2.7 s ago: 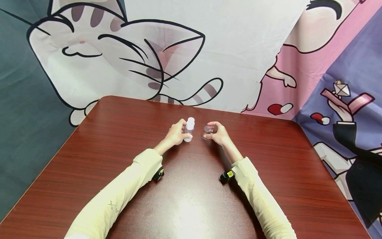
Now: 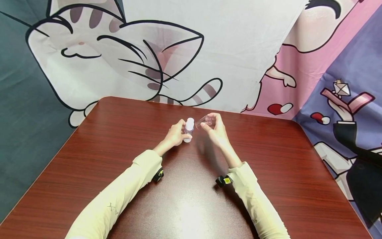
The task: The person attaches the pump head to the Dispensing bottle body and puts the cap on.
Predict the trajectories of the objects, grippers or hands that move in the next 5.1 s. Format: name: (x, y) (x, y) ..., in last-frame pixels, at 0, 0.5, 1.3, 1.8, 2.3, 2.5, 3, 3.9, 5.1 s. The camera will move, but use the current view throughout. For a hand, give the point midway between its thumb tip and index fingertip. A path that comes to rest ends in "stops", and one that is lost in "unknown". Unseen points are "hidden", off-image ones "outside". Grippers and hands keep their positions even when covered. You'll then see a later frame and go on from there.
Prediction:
clear plastic cap: (204, 122) (202, 118) (198, 117) (195, 117) (194, 118) (193, 119) (191, 120) (190, 122) (190, 123)
right hand: (204, 120) (204, 116) (198, 115) (194, 115) (192, 117) (191, 118) (189, 120) stops

